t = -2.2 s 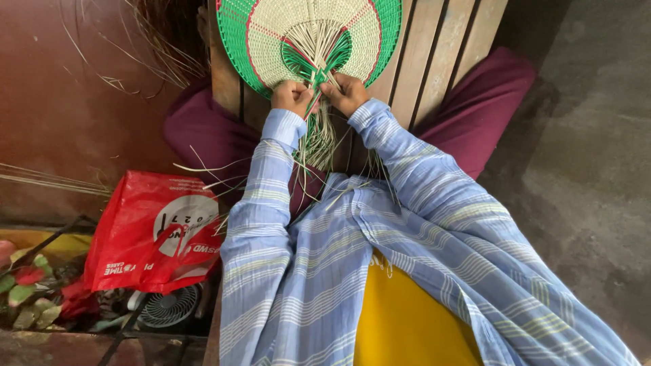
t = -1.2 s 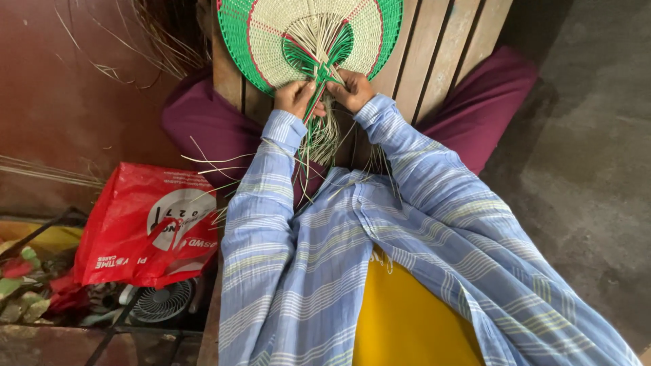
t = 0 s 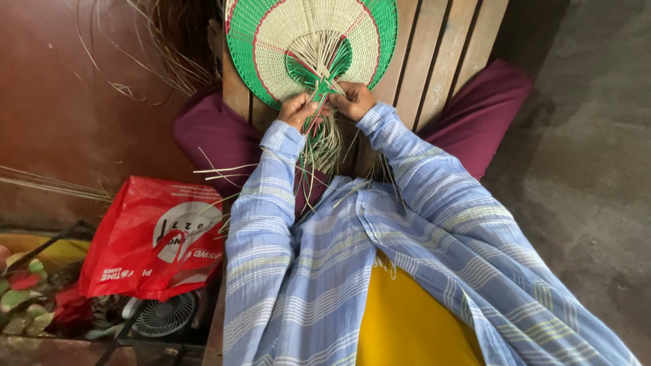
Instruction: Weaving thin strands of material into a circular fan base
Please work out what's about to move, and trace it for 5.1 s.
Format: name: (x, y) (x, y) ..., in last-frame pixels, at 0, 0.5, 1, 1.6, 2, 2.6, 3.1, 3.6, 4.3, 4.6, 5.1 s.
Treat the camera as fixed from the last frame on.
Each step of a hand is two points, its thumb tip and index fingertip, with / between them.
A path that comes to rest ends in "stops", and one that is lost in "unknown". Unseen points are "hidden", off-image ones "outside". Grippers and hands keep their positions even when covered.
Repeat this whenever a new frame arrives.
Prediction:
round green and cream woven fan with loose strands: (314, 37) (315, 37) (317, 42) (318, 44) (317, 45) (317, 46) (318, 49) (313, 46) (320, 49) stops
left hand: (321, 101)/(319, 107) (322, 98)/(319, 109) (323, 100)/(323, 111) (326, 106)/(325, 106) (321, 103)/(324, 106) (323, 101)/(316, 114) (321, 107)/(321, 105) (324, 98)/(323, 102) (327, 101)/(322, 116) (325, 98)/(322, 97) (326, 93)/(333, 111)
right hand: (330, 93)/(334, 99) (339, 86)/(333, 92) (331, 94)/(333, 104) (332, 102)/(332, 103) (331, 110)/(335, 91) (336, 111)/(343, 112) (311, 100)/(304, 101) (335, 97)/(334, 99) (337, 101)/(346, 108) (308, 99)/(306, 98) (355, 143)/(365, 139)

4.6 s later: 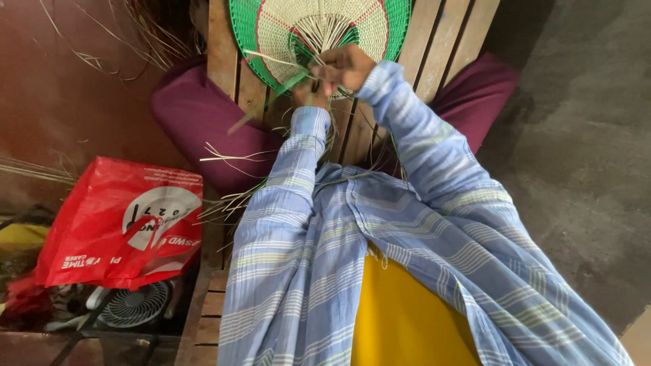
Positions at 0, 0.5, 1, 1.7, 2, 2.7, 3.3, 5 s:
round green and cream woven fan with loose strands: (321, 20) (323, 22) (323, 23) (325, 20) (325, 23) (333, 19) (329, 30) (326, 33)
left hand: (325, 75)/(321, 75) (327, 70)/(331, 89) (329, 70)/(332, 91) (330, 68)/(334, 87) (331, 70)/(335, 86) (341, 69)/(333, 84) (340, 71)/(331, 81) (331, 84)/(328, 79)
right hand: (314, 71)/(310, 71) (352, 125)/(361, 122) (426, 89)/(442, 113) (570, 182)/(587, 181) (587, 98)/(630, 82) (338, 68)/(350, 70) (356, 91)/(353, 103) (342, 64)/(355, 81)

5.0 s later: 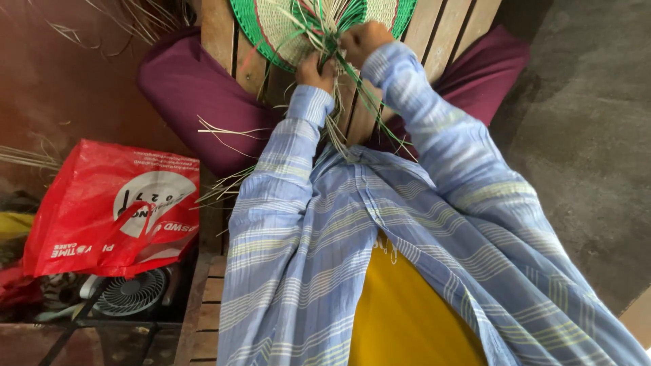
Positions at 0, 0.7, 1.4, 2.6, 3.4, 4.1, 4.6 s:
round green and cream woven fan with loose strands: (327, 3) outside outside outside outside outside outside
left hand: (332, 60)/(328, 55) (330, 63)/(333, 69) (334, 62)/(331, 71) (330, 71)/(335, 76) (322, 63)/(318, 68) (328, 78)/(318, 54) (427, 54)/(402, 69)
right hand: (344, 38)/(358, 57) (348, 60)/(345, 68) (336, 58)/(351, 71) (342, 76)/(343, 51) (333, 68)/(342, 59) (335, 48)/(337, 49) (325, 65)/(333, 62)

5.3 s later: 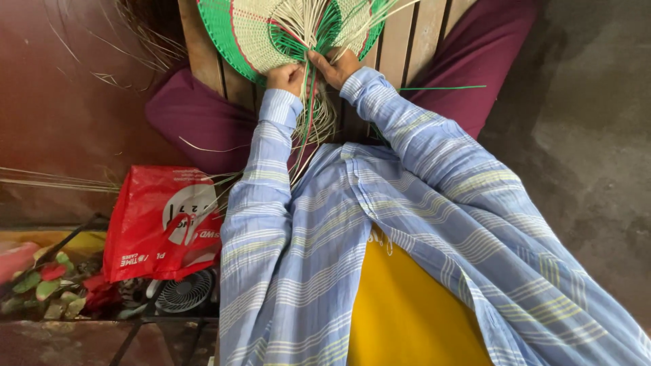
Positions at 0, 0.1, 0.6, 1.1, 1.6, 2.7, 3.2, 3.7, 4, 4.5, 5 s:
left hand: (302, 69)/(305, 72) (301, 71)/(304, 71) (300, 78)/(301, 77) (333, 104)/(322, 106) (319, 102)/(323, 105) (306, 77)/(309, 82) (310, 66)/(308, 73) (310, 77)/(310, 81) (321, 63)/(320, 85) (317, 81)/(316, 87) (321, 75)/(320, 89)
right hand: (309, 53)/(331, 71) (308, 56)/(332, 72) (304, 60)/(324, 71) (302, 64)/(329, 72) (312, 76)/(316, 81) (316, 73)/(313, 75) (315, 72)/(315, 77) (317, 71)/(318, 75) (322, 71)/(327, 80) (321, 71)/(323, 77) (321, 68)/(323, 74)

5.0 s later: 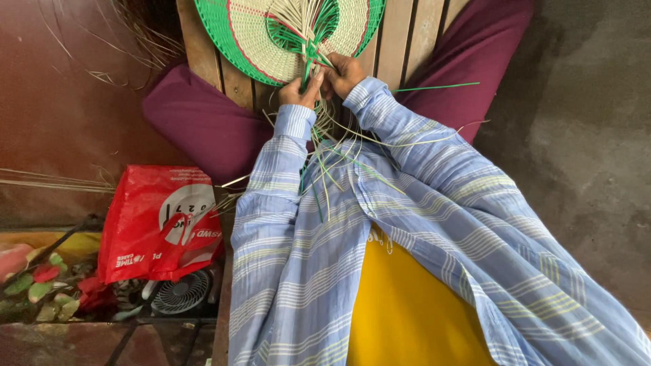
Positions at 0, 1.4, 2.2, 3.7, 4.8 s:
round green and cream woven fan with loose strands: (296, 3) (305, 9) (288, 1) outside outside
left hand: (320, 75)/(319, 89) (311, 82)/(325, 94) (298, 68)/(308, 74) (304, 70)/(310, 78) (300, 67)/(305, 75)
right hand: (320, 68)/(322, 73) (330, 71)/(339, 97) (318, 60)/(327, 77) stops

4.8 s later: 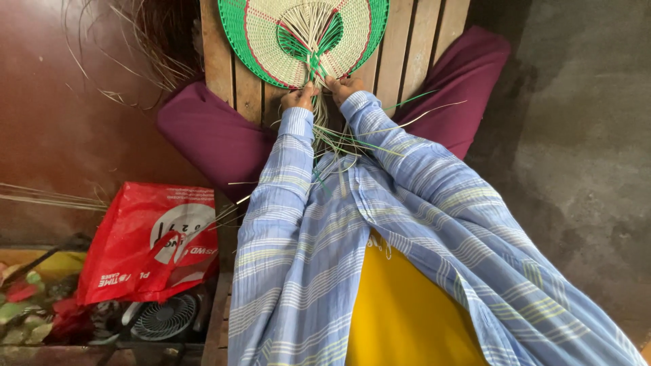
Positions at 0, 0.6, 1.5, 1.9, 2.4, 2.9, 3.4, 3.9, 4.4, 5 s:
right hand: (328, 77)/(333, 92) (332, 74)/(339, 90) (330, 76)/(336, 93) (327, 76)/(333, 94) (332, 83)/(335, 98) (331, 82)/(337, 99) (331, 89)/(339, 98) (321, 95)/(323, 83) (313, 80)/(311, 83) (322, 3)/(315, 33)

